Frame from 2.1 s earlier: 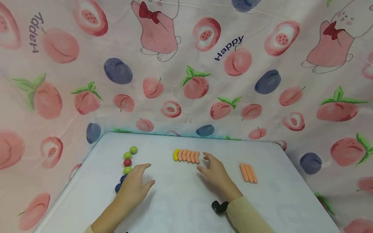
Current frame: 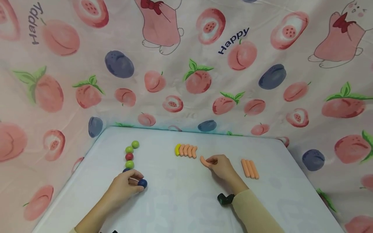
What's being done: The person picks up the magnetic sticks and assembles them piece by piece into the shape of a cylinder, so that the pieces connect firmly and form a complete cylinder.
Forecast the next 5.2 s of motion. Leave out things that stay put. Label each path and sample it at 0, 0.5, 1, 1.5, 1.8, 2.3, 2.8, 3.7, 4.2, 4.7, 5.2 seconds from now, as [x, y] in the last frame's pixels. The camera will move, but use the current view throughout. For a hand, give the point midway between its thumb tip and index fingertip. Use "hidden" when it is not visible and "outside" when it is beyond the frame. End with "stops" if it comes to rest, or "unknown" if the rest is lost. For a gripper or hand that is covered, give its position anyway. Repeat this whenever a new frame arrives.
blue magnetic ball: [142, 184] [164, 178] [173, 175] [175, 176] [175, 177] [176, 179] [176, 184] stops
curved orange magnetic stick: [205, 162] [196, 174] [186, 182] [185, 182] [186, 182] [187, 183] [187, 185] stops
curved yellow magnetic stick: [177, 150] [177, 150] [177, 150] [177, 150] [177, 150] [177, 150] [177, 150] [178, 150] [175, 151] [171, 158] [169, 170]
left hand: [145, 183] [167, 177] [175, 174] [178, 176] [178, 176] [178, 179] [163, 177] [180, 149] [175, 153] [174, 155] [174, 167]
right hand: [208, 164] [199, 174] [190, 182] [189, 182] [190, 181] [191, 179] [193, 180] stops

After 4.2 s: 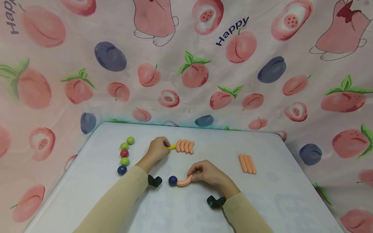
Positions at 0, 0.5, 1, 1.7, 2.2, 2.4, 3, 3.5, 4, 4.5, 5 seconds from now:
blue magnetic ball: [173, 181] [173, 181] [173, 181] [173, 181] [174, 182] [174, 182] [174, 182] [176, 182] [178, 182] [181, 183] [184, 186]
curved orange magnetic stick: [185, 183] [185, 182] [185, 182] [185, 183] [186, 179] [186, 178] [185, 178] [185, 176] [186, 174] stops
curved yellow magnetic stick: [172, 148] [168, 154] [166, 167] [166, 172] [163, 176] [163, 177] [162, 179] [164, 180] [165, 182] [168, 187] [172, 193]
left hand: [171, 149] [171, 151] [170, 163] [170, 168] [166, 171] [165, 172] [164, 173] [165, 174] [167, 177] [165, 181] [130, 168]
right hand: [190, 177] [190, 177] [191, 177] [190, 177] [189, 173] [190, 172] [188, 173] [188, 169] [187, 166] stops

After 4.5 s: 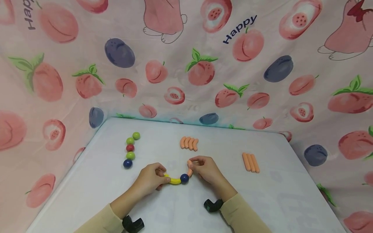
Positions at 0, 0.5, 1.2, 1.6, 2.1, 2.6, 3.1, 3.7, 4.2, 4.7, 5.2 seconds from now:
curved yellow magnetic stick: [172, 180] [176, 187] stops
blue magnetic ball: [128, 164] [129, 162] [127, 163] [146, 164] [175, 161] [182, 162] stops
green magnetic ball: [131, 155] [131, 155] [131, 155] [131, 155] [131, 155] [131, 155] [131, 155] [131, 156] [131, 156] [132, 160] [150, 171]
left hand: [169, 175] [135, 162] [130, 162] [150, 163] [177, 160] [185, 161] [181, 160] [147, 155] [134, 155] [136, 160] [154, 169]

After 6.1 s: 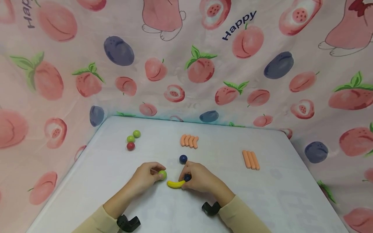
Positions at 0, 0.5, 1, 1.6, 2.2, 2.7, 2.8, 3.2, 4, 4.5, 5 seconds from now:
curved yellow magnetic stick: [176, 185] [175, 181] [175, 181] [175, 179] [173, 177] stops
blue magnetic ball: [183, 159] [184, 157] [184, 158] [186, 157] [189, 159] stops
green magnetic ball: [163, 175] [163, 173] [165, 172] [168, 169] [169, 164] [170, 162] stops
curved orange magnetic stick: [196, 142] [196, 142] [196, 142] [196, 142] [196, 142] [196, 142] [196, 142] [195, 141] [197, 142] [195, 146] [183, 152]
left hand: [166, 173] [164, 172] [167, 170] [169, 167] [172, 163] [172, 161] stops
right hand: [182, 185] [181, 181] [181, 180] [191, 161] [193, 164] [200, 151] [199, 148] [197, 144] [198, 142] [197, 144] [188, 150]

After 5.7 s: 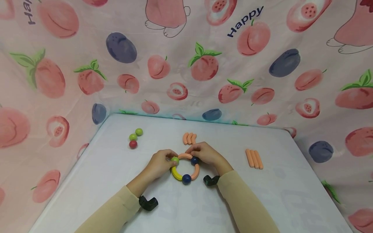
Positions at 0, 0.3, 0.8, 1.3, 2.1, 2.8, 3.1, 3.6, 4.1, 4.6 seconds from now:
blue magnetic ball: [186, 179] [186, 179] [186, 179] [186, 179] [192, 177] [193, 178] [194, 178] [195, 178] [196, 178] [198, 178]
curved yellow magnetic stick: [175, 175] [175, 175] [175, 175] [175, 175] [180, 177] [181, 180] [181, 181] [183, 182] [184, 182] [186, 182]
green magnetic ball: [175, 161] [175, 161] [175, 161] [175, 161] [174, 165] [173, 168] [173, 169] [174, 171] [175, 172] [177, 173]
curved orange magnetic stick: [185, 156] [185, 156] [185, 156] [185, 156] [183, 156] [179, 159] [179, 159] [178, 160] stops
straight orange magnetic stick: [259, 159] [259, 159] [259, 159] [259, 159] [259, 159] [259, 160] [260, 160] [255, 161] [246, 154] [211, 151]
left hand: [179, 159] [179, 159] [179, 159] [178, 160] [177, 164] [174, 168] [175, 169] [174, 171] stops
right hand: [189, 153] [187, 154] [187, 154] [193, 152] [208, 151] [253, 154] [260, 157] [257, 160] [246, 154] [212, 152]

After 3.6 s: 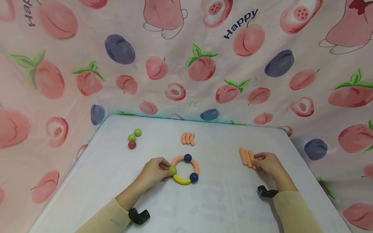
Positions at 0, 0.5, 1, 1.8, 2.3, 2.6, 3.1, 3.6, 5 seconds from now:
blue magnetic ball: [194, 177] [195, 177] [197, 177] [198, 176] [198, 176] [198, 176] [198, 177] [196, 174] [194, 162]
curved orange magnetic stick: [196, 166] [196, 166] [198, 166] [198, 166] [198, 166] [198, 166] [197, 166] [192, 164] [185, 157]
curved yellow magnetic stick: [182, 181] [183, 181] [185, 181] [187, 182] [187, 182] [187, 182] [187, 184] [188, 184] [191, 174]
blue magnetic ball: [188, 158] [188, 158] [188, 158] [188, 159] [188, 159] [188, 159] [187, 160] [181, 161] [175, 158]
green magnetic ball: [173, 170] [174, 172] [175, 172] [176, 174] [176, 174] [176, 174] [176, 176] [175, 181] [180, 177]
curved orange magnetic stick: [177, 159] [177, 161] [179, 161] [178, 163] [178, 163] [178, 163] [176, 167] [172, 169] [172, 170]
straight orange magnetic stick: [252, 159] [244, 152] [209, 150] [191, 149] [190, 149] [190, 148] [189, 150] [181, 150] [175, 148]
straight orange magnetic stick: [244, 157] [244, 157] [244, 157] [244, 157] [244, 157] [244, 157] hidden hidden [214, 152]
left hand: [173, 170] [174, 172] [175, 172] [175, 174] [180, 157] [188, 154] [190, 155] [183, 157] [176, 155]
right hand: [254, 159] [244, 152] [210, 151] [192, 149] [193, 150] [203, 150] [221, 151] [235, 150] [215, 148]

